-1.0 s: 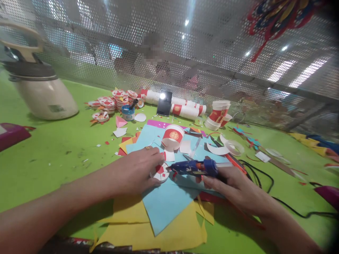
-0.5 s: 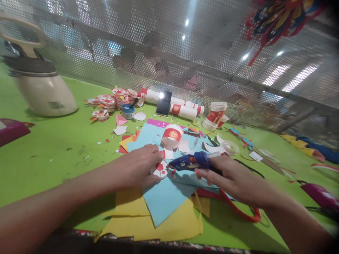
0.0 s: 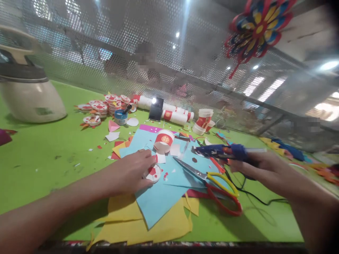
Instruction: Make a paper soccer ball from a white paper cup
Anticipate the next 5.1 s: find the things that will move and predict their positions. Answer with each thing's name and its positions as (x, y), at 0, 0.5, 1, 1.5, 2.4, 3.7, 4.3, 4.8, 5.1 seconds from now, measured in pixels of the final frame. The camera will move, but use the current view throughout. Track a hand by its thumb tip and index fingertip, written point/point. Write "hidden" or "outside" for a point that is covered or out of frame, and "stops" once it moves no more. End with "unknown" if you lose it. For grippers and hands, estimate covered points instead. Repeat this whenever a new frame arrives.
blue hot glue gun: (196, 156) (204, 151) (200, 148) stops
small red paper piece: (166, 174) (166, 174) (166, 174) (166, 174) hidden (163, 163) (163, 161) (162, 165) (163, 169)
left hand: (152, 179)/(151, 173) (151, 178)/(153, 171) (152, 179)/(152, 172) (152, 180)/(148, 175) (151, 180)/(147, 175) (166, 164)/(163, 173) (166, 165)/(162, 169) (166, 167)/(161, 174) (166, 171)/(161, 177)

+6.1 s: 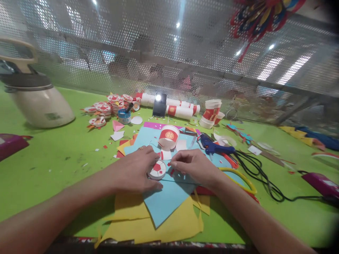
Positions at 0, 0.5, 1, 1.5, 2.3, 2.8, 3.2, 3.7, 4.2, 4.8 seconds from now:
small red paper piece: (169, 164) (166, 165) (165, 167) stops
left hand: (161, 184)/(158, 167) (159, 182)/(154, 171) (160, 184)/(155, 171) (160, 182)/(157, 171) (160, 183)/(158, 172) (161, 183)/(158, 173) (161, 182)/(159, 172) (161, 182)/(158, 175) (160, 181)/(162, 168) (160, 181)/(163, 168)
right hand: (170, 165)/(173, 168) (169, 166)/(169, 171) (169, 166)/(168, 171) (170, 167)/(168, 172) (172, 163)/(166, 168) (171, 168)/(166, 176) (174, 167)/(168, 173) (173, 168)/(168, 176) (169, 172)/(165, 179) (169, 172)/(166, 181)

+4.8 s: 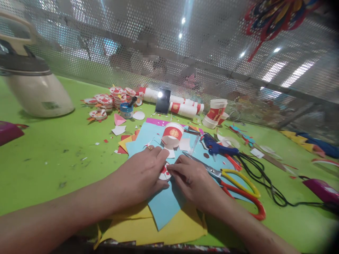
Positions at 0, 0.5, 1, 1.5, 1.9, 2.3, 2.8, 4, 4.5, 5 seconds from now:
left hand: (162, 180)/(166, 167) (163, 182)/(168, 162) (162, 180)/(168, 163) (162, 180)/(170, 161) (162, 179)/(170, 160) (162, 179)/(172, 158) (163, 180)/(172, 157) (162, 179)/(171, 158) (163, 181)/(172, 155) (162, 180)/(174, 152)

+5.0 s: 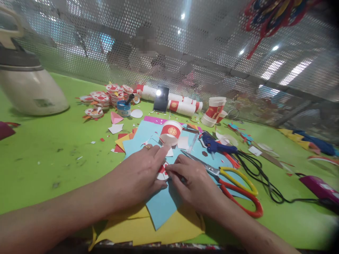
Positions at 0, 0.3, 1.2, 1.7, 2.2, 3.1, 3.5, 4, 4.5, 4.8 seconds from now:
left hand: (160, 179)/(172, 151) (160, 178)/(172, 149) (160, 180)/(171, 153) (162, 177)/(172, 153) (162, 178)/(171, 159) (164, 179)/(160, 166) (158, 173)/(166, 152) (160, 174)/(164, 153) (158, 172)/(164, 154) (159, 171)/(164, 154)
right hand: (171, 171)/(164, 177) (171, 173)/(166, 182) (175, 167)/(167, 174) (171, 172)/(165, 180) (170, 170)/(163, 179) (188, 151)/(196, 157) (232, 124)/(228, 126) (200, 136)/(198, 140) (221, 137)/(222, 132) (210, 146)/(211, 140)

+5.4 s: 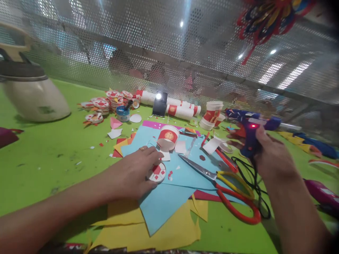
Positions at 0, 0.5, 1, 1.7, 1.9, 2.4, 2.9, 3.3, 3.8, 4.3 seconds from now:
blue hot glue gun: (251, 125) (209, 165) (191, 163) stops
left hand: (157, 179)/(161, 165) (159, 185)/(160, 167) (156, 179)/(167, 152) (155, 179)/(169, 151) (154, 179)/(169, 151) (155, 178)/(169, 152) (156, 178)/(169, 152) (156, 179)/(168, 155) (156, 178)/(168, 156) (155, 178)/(167, 159)
right hand: (253, 127)/(236, 129) (215, 177)/(207, 181) (197, 170)/(201, 185) stops

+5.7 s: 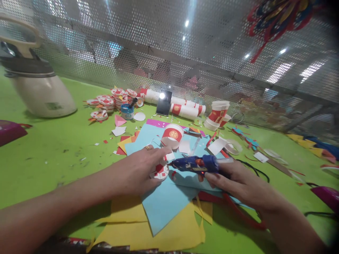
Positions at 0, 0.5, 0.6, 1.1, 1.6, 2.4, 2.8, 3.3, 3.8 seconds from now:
blue hot glue gun: (197, 164) (238, 134) (248, 130) (218, 139) (204, 145) stops
left hand: (161, 175)/(174, 152) (160, 176)/(172, 151) (161, 178)/(172, 153) (158, 179)/(168, 159) (160, 177)/(168, 159) (159, 178)/(171, 160) (160, 176)/(171, 161) (158, 179)/(171, 155) (159, 178)/(171, 158)
right hand: (201, 173)/(208, 186) (230, 148)/(226, 154) (234, 143)/(231, 147) (218, 147)/(215, 138) (203, 149)/(204, 144) (213, 150)/(205, 141) (180, 160)/(170, 160) (176, 172)/(173, 175) (174, 172)/(175, 178)

